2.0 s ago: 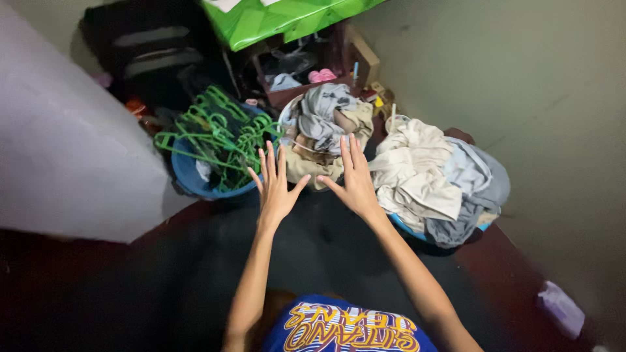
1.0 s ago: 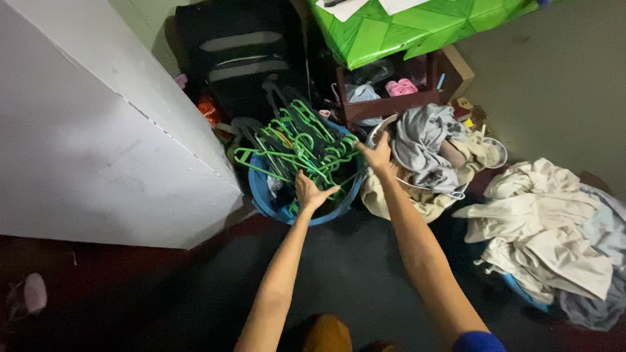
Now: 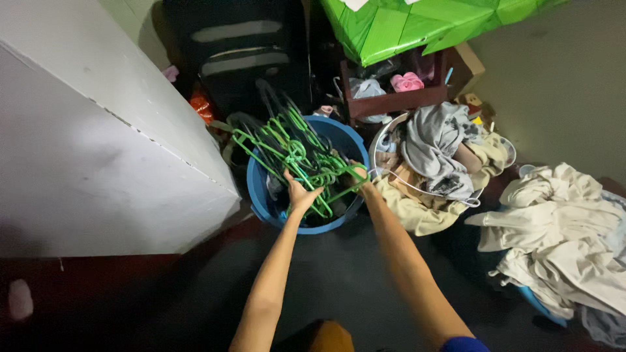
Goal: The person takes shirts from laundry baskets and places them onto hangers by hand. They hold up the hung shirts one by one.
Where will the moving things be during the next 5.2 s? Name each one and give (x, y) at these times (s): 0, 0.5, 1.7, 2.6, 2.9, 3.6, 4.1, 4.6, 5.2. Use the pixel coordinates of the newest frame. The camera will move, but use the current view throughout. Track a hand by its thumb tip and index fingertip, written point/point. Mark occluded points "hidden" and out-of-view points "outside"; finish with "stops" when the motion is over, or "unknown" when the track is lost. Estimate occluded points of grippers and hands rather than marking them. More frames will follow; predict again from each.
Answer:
bunch of green and black hangers: (293, 152) (296, 151) (336, 145) (441, 312) (441, 308) (431, 295) (423, 308) stops
blue plastic bucket: (307, 178) (307, 178) (307, 178) (307, 178) (307, 178) (307, 178) (307, 178) (331, 176) (321, 227)
left hand: (322, 188)/(287, 166) (322, 184)/(288, 162) (363, 203)/(322, 169) outside/(447, 310) (459, 333)/(442, 286) (459, 300)/(426, 277) (441, 275)/(437, 267) (340, 233)/(338, 230) (356, 295)/(348, 284)
right hand: (340, 158)/(335, 155) (327, 169)/(321, 154) (367, 184)/(362, 181) (449, 330)/(440, 321) (453, 314)/(442, 306) (482, 310)/(477, 308) (471, 271)/(489, 265) (363, 233)/(359, 222) (370, 278)/(369, 270)

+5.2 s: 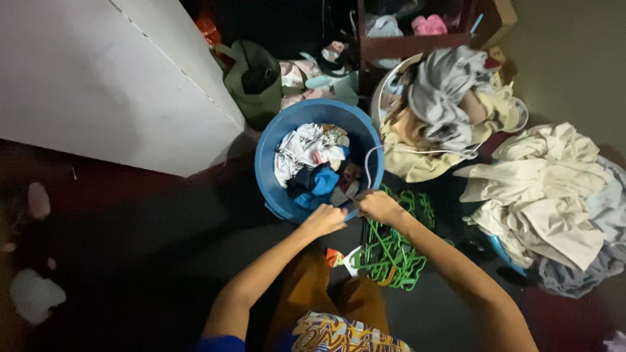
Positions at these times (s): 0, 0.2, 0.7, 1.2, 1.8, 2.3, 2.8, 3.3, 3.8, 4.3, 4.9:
blue plastic bucket: (319, 161) (322, 161) (331, 170) stops
white shirt with black print: (305, 150) (305, 150) (321, 147) (344, 158) (384, 154) (340, 143) (323, 143) (336, 175) stops
white charger with cable: (386, 149) (386, 149) (386, 149) (386, 149) (383, 158) (381, 167) (402, 153) (436, 165) (445, 155) (398, 163) (370, 147)
left hand: (346, 226)/(339, 216) (344, 201)/(337, 199) (297, 159)/(299, 153) (334, 134)/(337, 141) (366, 183)/(357, 141) (318, 135)/(320, 126) (309, 138)/(312, 127) (394, 183)/(392, 156) (457, 175)/(474, 164) (416, 165)/(404, 181) (375, 155)/(362, 165)
right hand: (361, 212)/(361, 205) (348, 205)/(356, 200) (344, 192)/(346, 176) (338, 176)/(347, 146) (409, 146)/(391, 139) (410, 167)/(409, 146) (435, 154)/(438, 155) (461, 167)/(456, 164) (550, 173)/(537, 169) (474, 180)/(461, 169) (382, 183)/(417, 141)

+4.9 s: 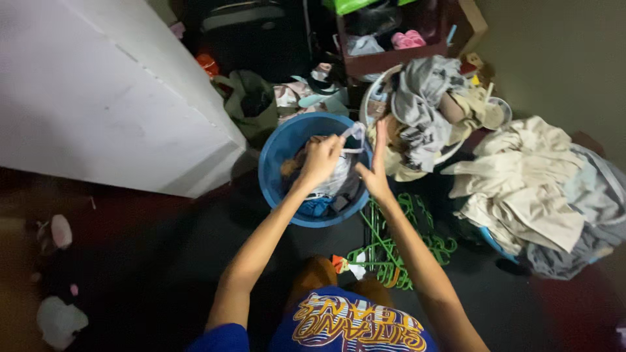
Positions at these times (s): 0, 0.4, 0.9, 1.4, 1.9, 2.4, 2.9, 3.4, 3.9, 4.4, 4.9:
white shirt with black print: (333, 178) (333, 178) (333, 178) (333, 178) (333, 178) (316, 155) (358, 150) (425, 85) (422, 92) (405, 82) (405, 82)
white charger with cable: (350, 142) (320, 187) (321, 144) (272, 133) (232, 79) (249, 82) stops
left hand: (344, 139)/(335, 150) (359, 139)/(343, 154) (318, 161)/(320, 160) (279, 143)/(276, 139) (255, 85)/(234, 87) (312, 185)/(295, 147) (347, 164)/(345, 150) (412, 95)/(402, 69) (379, 132)/(382, 111) (317, 174)/(314, 160) (330, 166)/(331, 142)
right hand: (354, 164)/(379, 122) (313, 183)/(314, 160) (314, 120)/(311, 128) (261, 130)/(266, 135) (315, 142)/(321, 141) (325, 164)/(326, 156) (379, 156)/(385, 134) (481, 184)/(493, 165) (438, 173)/(447, 153) (341, 192)/(344, 181) (350, 193)/(350, 189)

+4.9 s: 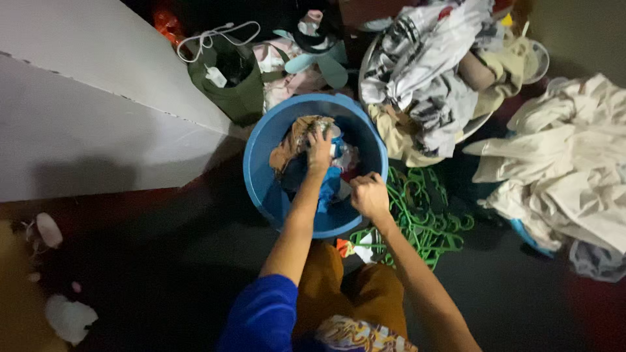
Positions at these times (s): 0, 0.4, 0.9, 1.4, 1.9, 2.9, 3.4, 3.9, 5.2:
bright blue shirt: (330, 184) (324, 173) (317, 174) (302, 158) (301, 116) (464, 55) (447, 77) stops
brown garment: (291, 145) (291, 145) (291, 145) (291, 145) (291, 145) (291, 145) (291, 145) (291, 145) (307, 158)
cream patterned garment: (321, 127) (302, 150) (302, 168) (275, 151) (273, 176) (295, 176) (295, 176) (304, 166) (300, 210)
left hand: (329, 152)/(329, 124) (304, 169)/(296, 153) (306, 186)/(297, 172) (279, 173)/(266, 153) (319, 164)/(306, 141) (338, 130)/(342, 113) (317, 202)/(315, 178) (287, 177)/(294, 169) (340, 203)/(330, 176)
right hand: (354, 192)/(354, 187) (366, 193)/(365, 189) (337, 192)/(337, 162) (325, 169)/(323, 151) (337, 144)/(351, 110) (468, 117)/(534, 63) (349, 198)/(354, 196) (353, 207)/(358, 204) (344, 202)/(333, 172)

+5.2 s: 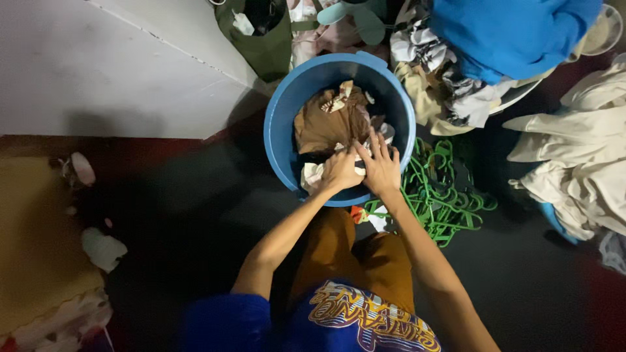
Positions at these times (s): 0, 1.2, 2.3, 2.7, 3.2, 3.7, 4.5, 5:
blue plastic bucket: (339, 129) (343, 135) (353, 160) (351, 158) (328, 121) (320, 119) (298, 112) (298, 112)
brown garment: (331, 122) (355, 153) (364, 169) (360, 169) (308, 103) stops
cream patterned garment: (318, 176) (334, 134) stops
left hand: (361, 174)/(353, 145) (341, 130)/(328, 109) (342, 147)/(353, 151) (335, 143)/(338, 145) (341, 176)/(342, 138) (290, 139)/(268, 114) (346, 128)/(339, 110) (450, 196)/(450, 177)
right hand: (365, 173)/(357, 140) (357, 191)/(367, 168) (379, 195)/(379, 182) (378, 193)/(378, 179) (365, 145)/(403, 125) (380, 149)/(395, 133) (401, 146)/(408, 139) (463, 201)/(469, 199)

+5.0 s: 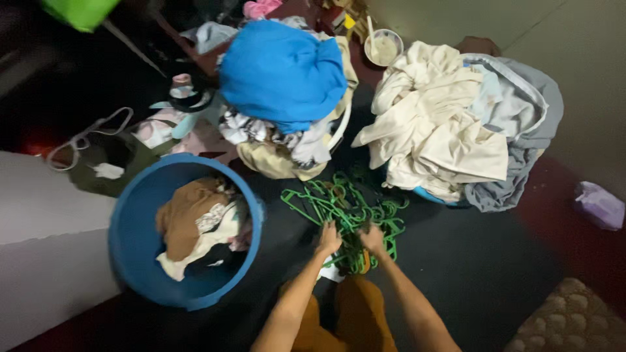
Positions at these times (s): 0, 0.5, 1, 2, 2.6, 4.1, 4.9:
bright blue shirt: (281, 74) (281, 74) (281, 74) (264, 103) (266, 108) (332, 146) (307, 168)
green plastic hanger: (333, 230) (339, 232) (302, 255) (357, 255) (345, 174) (394, 182) (310, 217)
left hand: (343, 228)/(335, 212) (345, 216)/(319, 213) (277, 276)/(291, 268) (249, 177)/(235, 155) (178, 145)/(180, 126) (307, 217)/(329, 206) (254, 238)/(252, 225)
right hand: (354, 226)/(362, 220) (338, 236)/(339, 229) (332, 256)/(332, 237) (364, 264)/(372, 256) (305, 227)/(332, 188) (355, 232)/(358, 213) (301, 259)/(309, 246)

